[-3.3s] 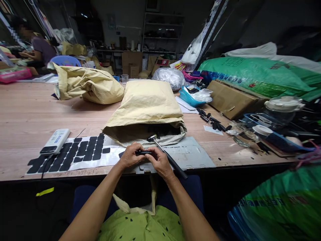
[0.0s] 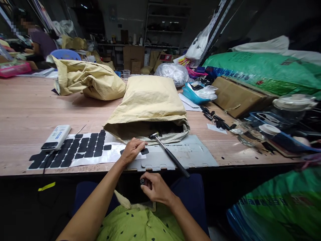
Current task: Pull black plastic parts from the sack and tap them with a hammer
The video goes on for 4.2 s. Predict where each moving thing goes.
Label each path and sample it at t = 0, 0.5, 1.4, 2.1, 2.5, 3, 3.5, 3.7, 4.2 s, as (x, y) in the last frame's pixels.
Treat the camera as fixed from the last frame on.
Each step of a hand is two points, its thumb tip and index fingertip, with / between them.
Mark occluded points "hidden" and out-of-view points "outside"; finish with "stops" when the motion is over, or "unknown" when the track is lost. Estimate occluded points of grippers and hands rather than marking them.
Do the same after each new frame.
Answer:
small hammer with black handle: (171, 155) (171, 155) hidden (170, 152) (171, 156) (160, 165) (160, 164) (162, 164) (171, 155)
left hand: (146, 142)/(149, 145) (146, 144)/(148, 147) (144, 142)/(146, 143) (146, 149)/(149, 143) stops
right hand: (145, 186)/(141, 182) (144, 170)/(140, 168) unknown

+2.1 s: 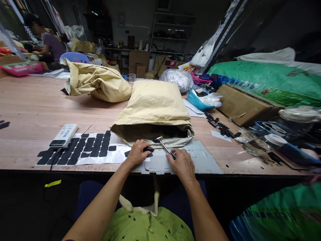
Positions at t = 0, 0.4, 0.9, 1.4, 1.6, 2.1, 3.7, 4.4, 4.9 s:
small hammer with black handle: (173, 157) (175, 160) (164, 168) (164, 167) (166, 168) (175, 159) (174, 159) (166, 168) (168, 167)
right hand: (170, 154)/(172, 152) (171, 158)/(173, 159) (161, 167)/(158, 156) (163, 167)/(159, 155) (165, 167)/(162, 156) (171, 155)/(169, 148) (170, 154)/(169, 148) (163, 166)/(159, 155) (165, 166)/(161, 156)

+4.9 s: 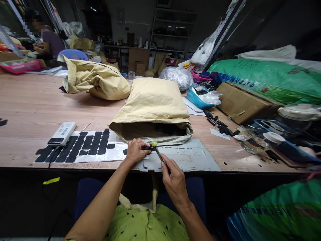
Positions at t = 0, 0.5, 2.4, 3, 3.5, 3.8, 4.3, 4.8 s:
small hammer with black handle: (166, 165) (175, 159) (177, 156) (169, 157) (160, 161) (166, 160) (167, 157) (171, 156)
left hand: (150, 151)/(149, 147) (149, 152)/(149, 147) (153, 132)/(153, 128) (145, 147)/(146, 144) (145, 148)/(146, 145) (148, 148)/(147, 143) (148, 148)/(147, 143) (145, 149)/(146, 146)
right hand: (163, 163)/(159, 154) (172, 155)/(170, 148) (173, 151)/(172, 145) (166, 155)/(164, 146) (158, 159)/(153, 149) (164, 157)/(160, 147) (165, 154)/(162, 145) (167, 150)/(166, 144)

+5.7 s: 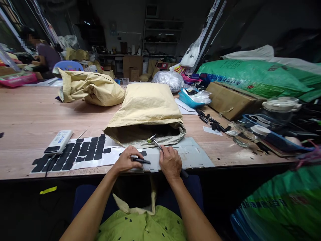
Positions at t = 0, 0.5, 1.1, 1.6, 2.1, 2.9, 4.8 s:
small hammer with black handle: (167, 155) (166, 155) (166, 155) (164, 154) (153, 162) (163, 154) (167, 155)
black plastic part: hidden hidden (142, 135) (139, 146) (137, 146) (140, 147) hidden
left hand: (141, 166)/(143, 160) (147, 150)/(148, 144) (143, 137)/(143, 135) (140, 148)/(141, 146) stops
right hand: (162, 151)/(161, 145) (162, 151)/(161, 145) (162, 150)/(162, 145) (162, 151)/(158, 144) (152, 158)/(147, 149) (161, 151)/(157, 144) (163, 149)/(161, 143)

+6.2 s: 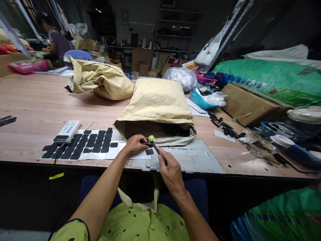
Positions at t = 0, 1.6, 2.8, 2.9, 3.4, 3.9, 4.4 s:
small hammer with black handle: (163, 159) (176, 153) (183, 151) (182, 151) (181, 152) (169, 158) (166, 162)
black plastic part: (146, 143) (146, 182) hidden hidden hidden hidden hidden
left hand: (148, 147)/(146, 144) (144, 185)/(147, 180) unknown
right hand: (160, 156)/(155, 147) (172, 147)/(170, 141) (180, 146)/(180, 140) (179, 147)/(179, 140) (178, 147)/(177, 140) (168, 155)/(164, 146) (165, 158)/(160, 149)

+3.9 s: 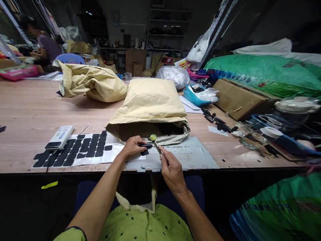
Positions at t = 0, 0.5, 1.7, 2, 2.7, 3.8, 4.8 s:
small hammer with black handle: (165, 158) (162, 162) (173, 152) (173, 153) (173, 153) (165, 155) (162, 159)
black plastic part: (145, 145) (144, 145) (145, 172) hidden hidden hidden hidden
left hand: (146, 148)/(148, 145) (146, 148)/(149, 147) (145, 176)/(147, 171) (143, 187)/(145, 181) (161, 131)/(165, 130) (144, 148)/(144, 143) (143, 148)/(144, 144)
right hand: (163, 155)/(159, 145) (160, 158)/(155, 149) (168, 148)/(165, 142) (168, 148)/(165, 142) (168, 149)/(164, 142) (163, 151)/(159, 144) (160, 155)/(155, 147)

